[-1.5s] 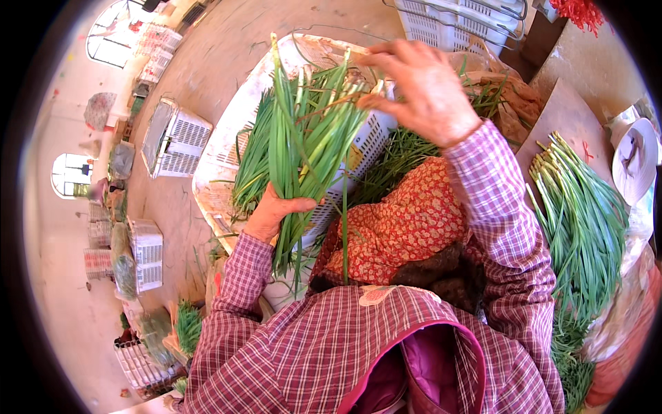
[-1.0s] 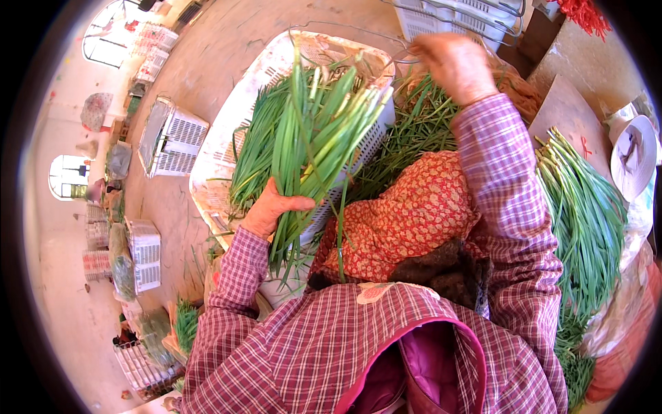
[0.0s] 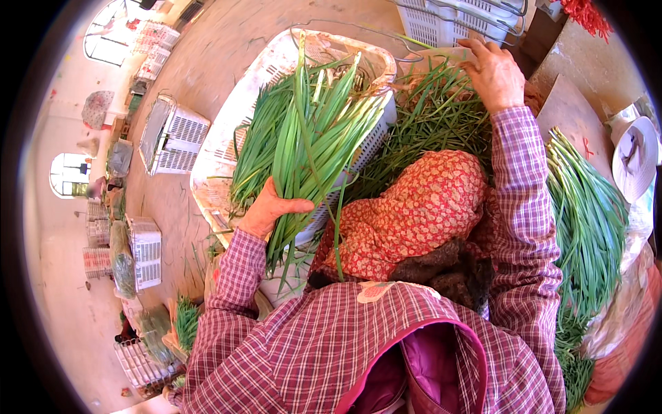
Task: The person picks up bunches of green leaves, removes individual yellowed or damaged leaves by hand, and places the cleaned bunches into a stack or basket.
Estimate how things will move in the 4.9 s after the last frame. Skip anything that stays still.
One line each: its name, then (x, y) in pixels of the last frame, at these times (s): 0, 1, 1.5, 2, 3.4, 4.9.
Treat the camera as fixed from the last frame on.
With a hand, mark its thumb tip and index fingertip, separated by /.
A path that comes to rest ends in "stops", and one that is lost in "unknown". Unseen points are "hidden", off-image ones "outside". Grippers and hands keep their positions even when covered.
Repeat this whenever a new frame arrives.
handful of green garlic chives: (310, 147) (313, 145) (318, 136) (359, 129) (332, 123) (316, 138)
left hand: (312, 210)/(307, 167) (313, 202)/(307, 167) (318, 191)/(309, 154) (368, 180)/(328, 107) (334, 159)/(338, 134) (323, 183)/(319, 149)
right hand: (454, 55)/(456, 46) (390, 84)/(389, 62) (440, 82)/(453, 53) (363, 106)/(361, 95) (364, 92)/(369, 75) (366, 56)/(371, 38)

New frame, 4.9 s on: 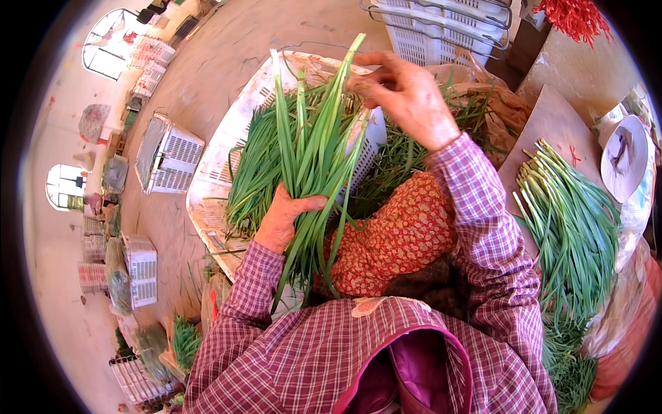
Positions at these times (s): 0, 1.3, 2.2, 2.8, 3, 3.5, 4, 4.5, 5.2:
handful of green garlic chives: (313, 160) (308, 164) (308, 149) (303, 153) (306, 162) (291, 160) (315, 151) (308, 162) (324, 164)
left hand: (321, 204)/(316, 171) (327, 199)/(324, 173) (317, 167)/(318, 145) (310, 161)/(317, 141) (303, 163)/(313, 149) (301, 161)/(306, 152) (325, 169)/(325, 150) (311, 185)/(314, 166) (328, 177)/(328, 160)
right hand: (362, 81)/(366, 62) (382, 61)/(372, 64) (323, 104)/(339, 95) (322, 134)/(331, 113) (325, 159)/(331, 144) (388, 76)/(390, 72) (338, 104)/(345, 84) (378, 79)/(393, 64) (323, 154)/(324, 141)

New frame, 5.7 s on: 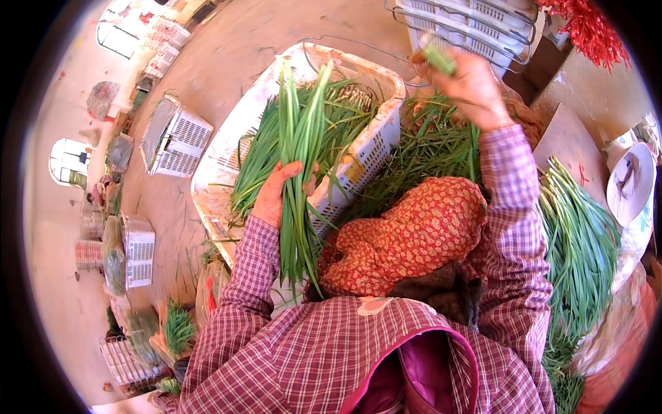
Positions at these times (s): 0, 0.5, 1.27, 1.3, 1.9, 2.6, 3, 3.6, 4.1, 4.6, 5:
handful of green garlic chives: (300, 150) (311, 145) (315, 153) (317, 152) (356, 146) (396, 150) (385, 143) (381, 160) (318, 8) hidden (643, 221)
left hand: (297, 164)/(305, 158) (311, 160)/(325, 150) (320, 168)/(325, 156) (320, 168)/(325, 157) (362, 175)/(364, 154) (366, 181)/(364, 148) (396, 121)/(376, 52) (408, 94)/(411, 87) outside unknown
right hand: (422, 75)/(423, 66) (349, 104)/(355, 88) (348, 104)/(358, 83) (352, 104)/(361, 87) (365, 83)/(374, 67) (406, 60)/(402, 65) (364, 73)/(367, 60) (417, 50)/(408, 4) (444, 140)/(459, 109) unknown

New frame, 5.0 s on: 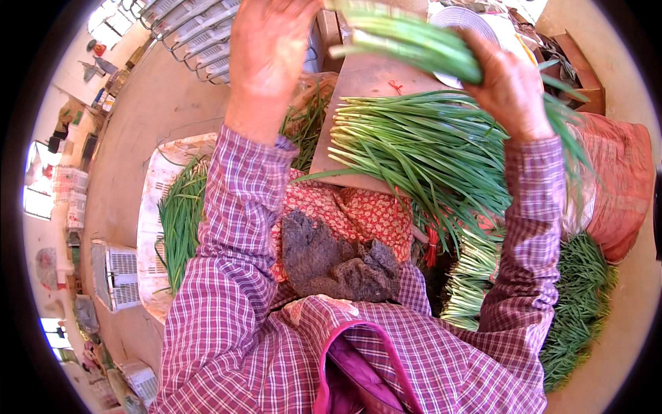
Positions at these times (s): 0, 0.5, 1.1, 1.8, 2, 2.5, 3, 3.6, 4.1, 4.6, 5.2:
handful of green garlic chives: (434, 50) (420, 111) hidden hidden hidden hidden hidden hidden hidden hidden hidden
large bundle of green garlic chives: (434, 145) (427, 152) (437, 135) (424, 135) (439, 140) (445, 137) (447, 136) (449, 139) (440, 132) (435, 135) (437, 146)
red tie string: (395, 87) (395, 87) (395, 87) (395, 87) (395, 87) (395, 87) (399, 166) (426, 137) (412, 144) (398, 152) (410, 124)
left hand: outside (377, 187)/(402, 129) (394, 149)/(405, 100) (370, 83)/(359, 75) (405, 155)/(423, 90) (405, 147)/(434, 105) (407, 141)/(436, 103) (399, 156)/(425, 103) (390, 72)/(382, 71) (401, 88)/(395, 87) (416, 114)/(409, 110)
right hand: (461, 72)/(456, 29) (417, 136)/(403, 102) (419, 167)/(414, 111) (424, 166)/(423, 108) (425, 165)/(425, 110) (481, 164)/(486, 124) (409, 190)/(406, 182) (441, 131)/(445, 126) (424, 123)/(428, 116) (420, 128)/(426, 123) (424, 130)/(430, 126)

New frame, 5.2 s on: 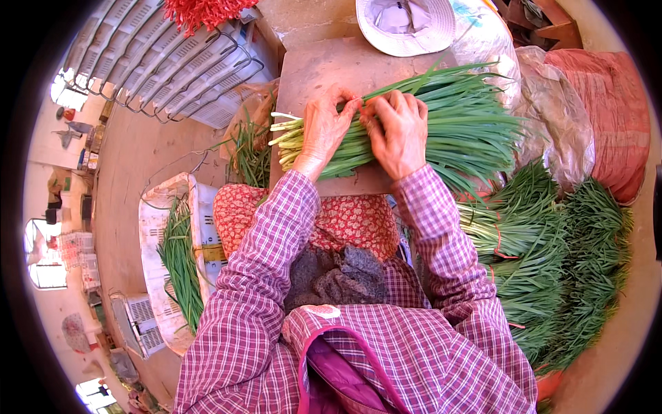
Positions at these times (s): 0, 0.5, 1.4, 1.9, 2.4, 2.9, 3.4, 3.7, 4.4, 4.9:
large bundle of green garlic chives: (398, 126) (391, 127) (394, 129) (391, 131) (385, 128) (392, 119) (376, 126) (381, 120) (371, 121) (374, 122)
left hand: (357, 102)/(350, 100) (353, 107)/(349, 87) (358, 125)/(349, 77) (372, 146)/(349, 80) (376, 148)/(351, 80) (331, 154)/(336, 94) (318, 146)/(323, 126) (344, 122)/(339, 77) (353, 89)/(353, 96) (357, 107)/(354, 105)
right hand: (365, 119)/(370, 113) (369, 115)/(375, 111) (371, 114)/(374, 111) (363, 120)/(376, 112) (369, 111)/(370, 107) (388, 82)/(389, 82) (360, 63)/(361, 64) (360, 65)/(359, 64) (351, 65)/(352, 67) (366, 69)/(373, 67)

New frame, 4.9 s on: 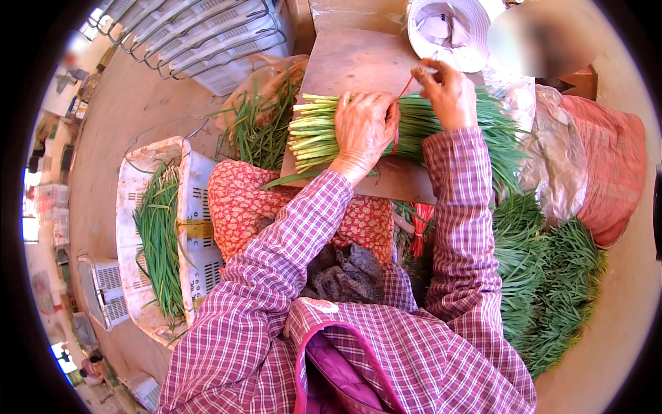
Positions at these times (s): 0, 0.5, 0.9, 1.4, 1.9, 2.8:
large bundle of green garlic chives: (405, 126) (411, 128) (283, 116) (189, 146) (332, 43) (393, 55)
red tie string: (398, 114) (408, 122) (259, 114) (171, 126) (351, 107) (386, 93)
left hand: (394, 107)/(391, 104) (296, 95)/(286, 73) (149, 190)/(159, 182) (123, 114)/(166, 73) (272, 80)/(285, 44) (401, 78)/(397, 32)
right hand: (413, 72)/(417, 71) (408, 89)/(396, 89) (276, 53)/(255, 51) (186, 67)/(175, 72) (397, 51)/(376, 49) (437, 82)/(417, 75)

